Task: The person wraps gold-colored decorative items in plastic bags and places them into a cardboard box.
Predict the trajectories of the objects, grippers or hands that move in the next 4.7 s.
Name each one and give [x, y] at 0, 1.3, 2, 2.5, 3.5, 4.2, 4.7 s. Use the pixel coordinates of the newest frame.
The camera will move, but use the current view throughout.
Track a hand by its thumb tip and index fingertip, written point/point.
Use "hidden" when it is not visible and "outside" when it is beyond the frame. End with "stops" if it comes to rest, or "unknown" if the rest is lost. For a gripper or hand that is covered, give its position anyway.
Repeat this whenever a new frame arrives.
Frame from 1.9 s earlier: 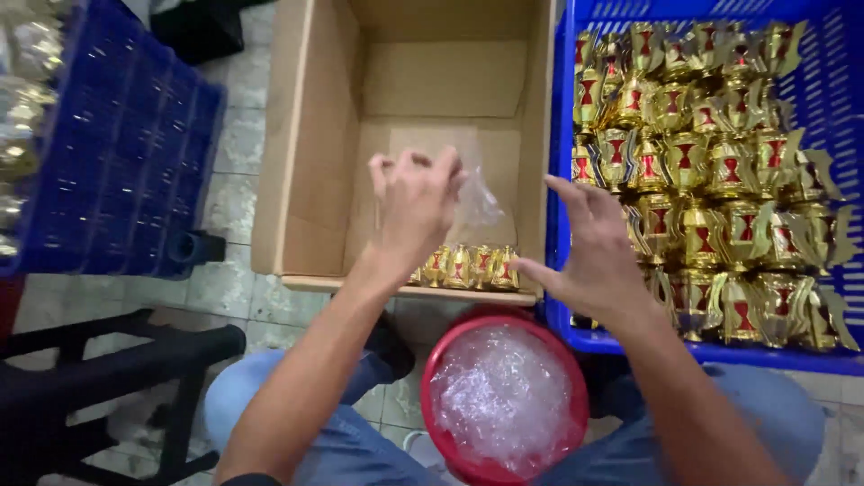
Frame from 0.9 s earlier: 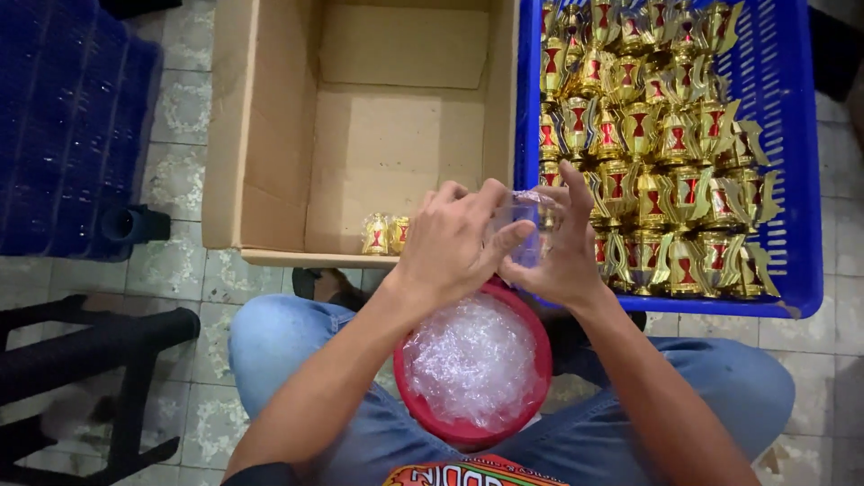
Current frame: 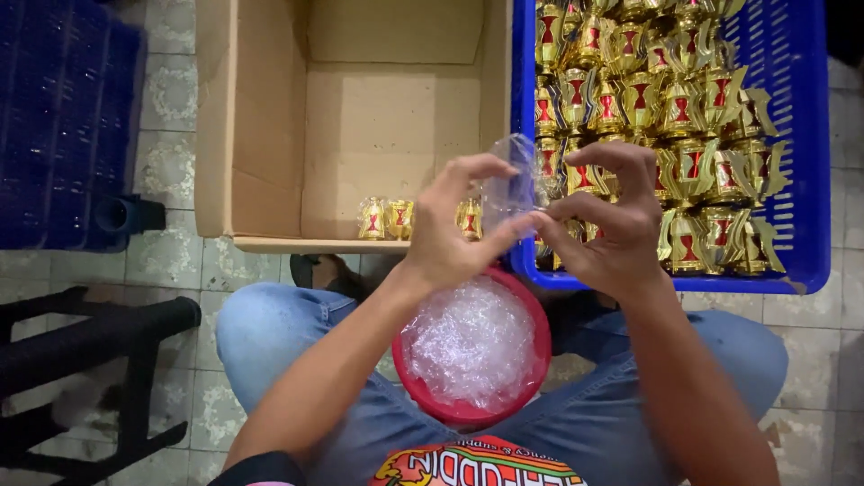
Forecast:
clear plastic bag: [513, 186] [478, 173] [522, 228] [527, 240] [523, 252] [510, 248] [508, 254]
gold and red trophy cup: [583, 175] [583, 175] [615, 189] [608, 232] [555, 239] [516, 233] [511, 242]
left hand: [538, 224]/[511, 167] [485, 210]/[439, 128] [501, 264]/[509, 180] [505, 269]/[527, 194] [524, 294]/[540, 205] [531, 252]/[534, 195] [525, 252]/[525, 213]
right hand: [529, 213]/[555, 225] [581, 225]/[619, 182] [612, 205]/[637, 186] [629, 253]/[634, 213] [564, 268]/[547, 213] [557, 248]/[554, 218] [546, 249]/[555, 243]

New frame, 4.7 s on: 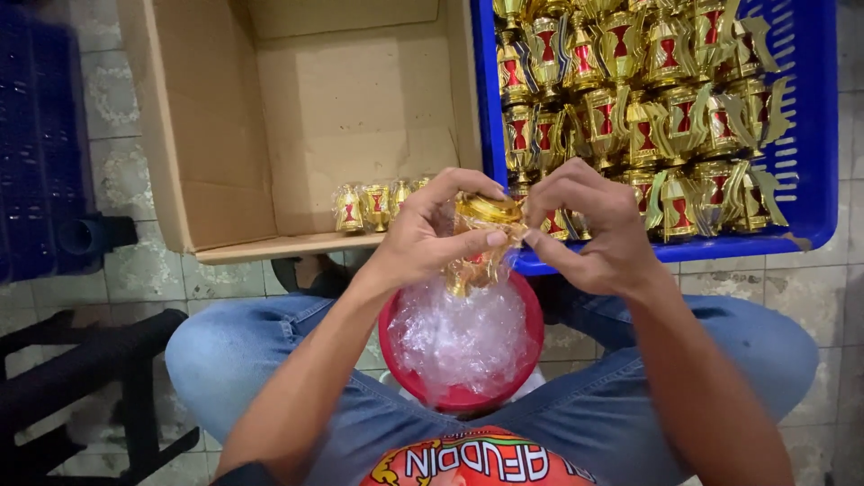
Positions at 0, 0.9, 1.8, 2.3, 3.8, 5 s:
clear plastic bag: [482, 246] [495, 237] [495, 189] [512, 158] [489, 166] [501, 191]
gold and red trophy cup: [482, 236] [490, 245] [478, 203] [517, 159] [438, 175] [437, 235]
left hand: [500, 244]/[495, 198] [474, 191]/[484, 190] [461, 177]/[470, 177] [439, 166]/[445, 151] [453, 200]/[430, 146] [424, 249]/[460, 218]
right hand: [524, 234]/[533, 227] [543, 192]/[545, 196] [562, 173]/[546, 192] [582, 189]/[571, 182] [550, 150]/[547, 160] [629, 157]/[628, 175]

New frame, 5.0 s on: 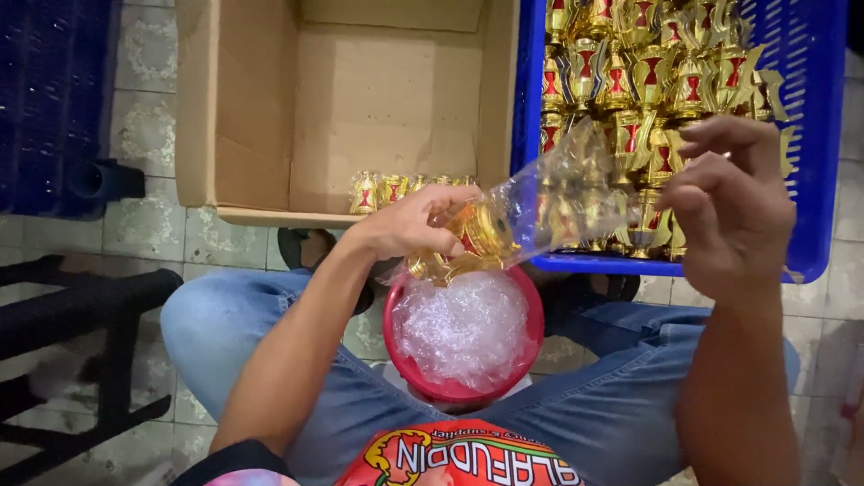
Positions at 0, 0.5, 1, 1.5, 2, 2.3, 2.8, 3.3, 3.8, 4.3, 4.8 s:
clear plastic bag: [537, 205] [533, 161] [552, 188] [546, 224] [509, 221] [499, 226] [506, 232] [483, 220] [506, 211] [575, 200] [574, 193]
gold and red trophy cup: [466, 239] [472, 218] [505, 232] [520, 268] [513, 258] [504, 262] [497, 271] [480, 255] [500, 247] [525, 229] [515, 210]
left hand: [451, 251]/[490, 227] [460, 236]/[495, 189] [495, 252]/[518, 210] [508, 283]/[526, 256] [492, 218]/[468, 210] [485, 212]/[467, 218] [504, 198]/[490, 209] [457, 205]/[463, 208] [491, 210]/[489, 193] [494, 216]/[520, 169] [508, 232]/[517, 166]
right hand: [670, 188]/[662, 206] [657, 211]/[668, 214] [511, 275]/[532, 205] [505, 292]/[519, 236] [505, 273]/[505, 232] [497, 277]/[490, 234] [501, 292]/[510, 263] [486, 268]/[491, 244] [498, 266]/[503, 232] [508, 252]/[518, 194] [533, 243]/[545, 173]

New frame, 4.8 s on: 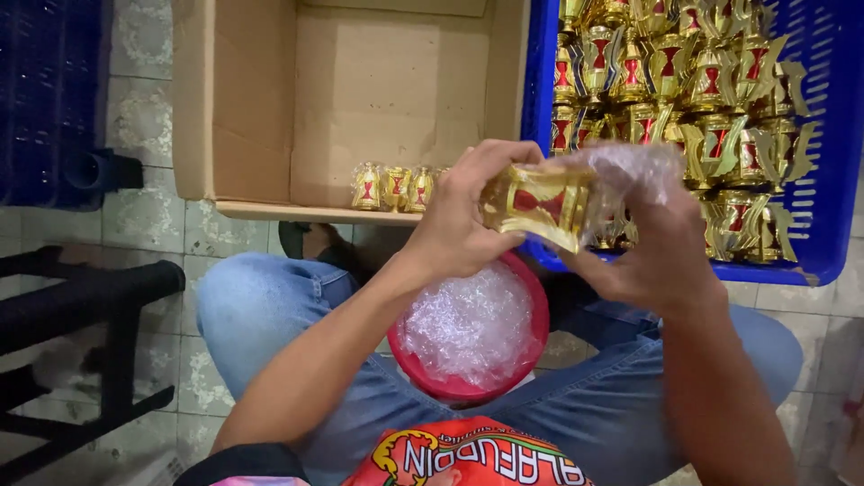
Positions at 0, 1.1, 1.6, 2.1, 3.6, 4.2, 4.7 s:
clear plastic bag: [601, 186] [560, 217] [546, 217] [545, 210] [542, 196] [539, 214] [543, 211]
gold and red trophy cup: [537, 203] [543, 220] [535, 218] [531, 210] [531, 204] [530, 217] [532, 216]
left hand: [529, 225]/[542, 156] [569, 239]/[531, 160] [558, 241]/[529, 171] [545, 240]/[532, 152] [556, 234]/[535, 162] [540, 251]/[542, 157] [550, 252]/[542, 161]
right hand: [554, 237]/[573, 165] [586, 194]/[598, 194] [599, 181]/[571, 201] [577, 217]/[572, 184] [568, 190]/[572, 186] [562, 196]/[561, 199] [567, 197]/[558, 191]

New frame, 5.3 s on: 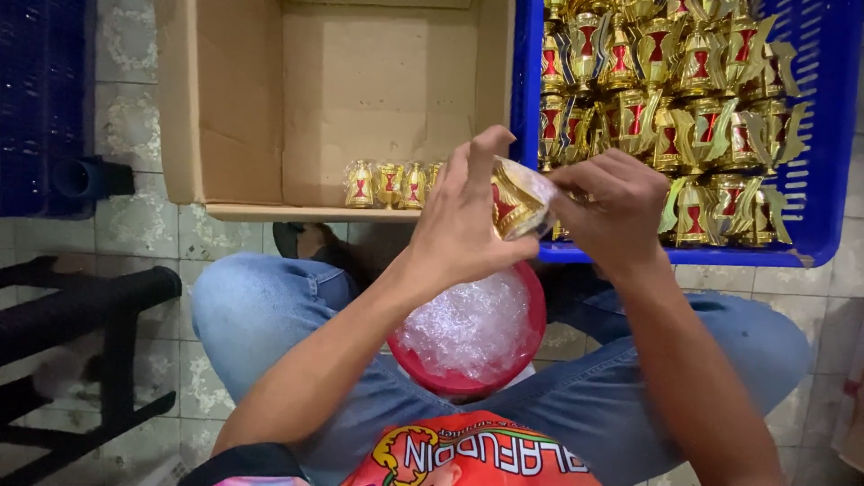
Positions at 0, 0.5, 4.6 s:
clear plastic bag: [521, 197] [524, 216] [464, 185]
gold and red trophy cup: [510, 201] [514, 221] [464, 187]
left hand: [528, 234]/[513, 133] [530, 260]/[528, 169] [511, 203]/[522, 201]
right hand: [553, 177]/[551, 182] [536, 188]/[531, 182] [394, 161]/[375, 140]

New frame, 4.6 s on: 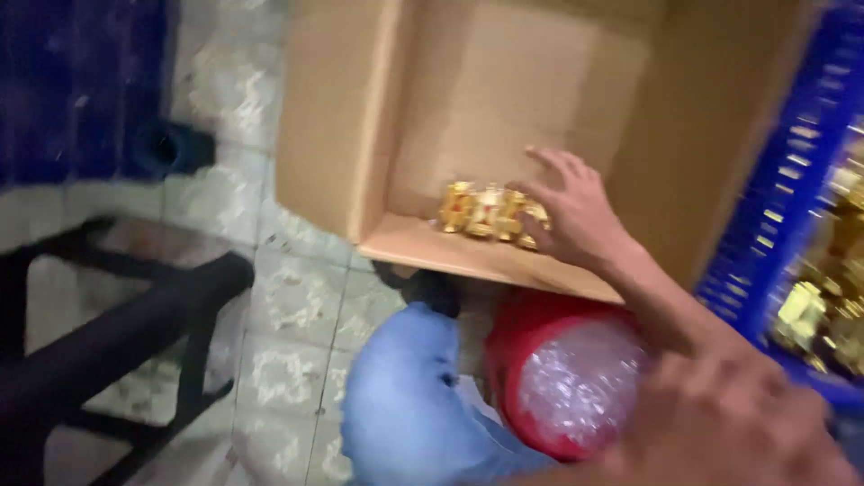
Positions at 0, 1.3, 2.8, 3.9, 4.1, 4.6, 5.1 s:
clear plastic bag: hidden hidden outside [844, 214] [827, 266] [818, 250] [829, 259]
left hand: [827, 471]/[785, 418] [619, 440]/[610, 423] outside [774, 271]/[773, 267] [844, 302]/[784, 310] [747, 264]/[757, 246] [749, 271]/[741, 263]
right hand: [531, 219]/[515, 188] outside outside outside outside outside outside

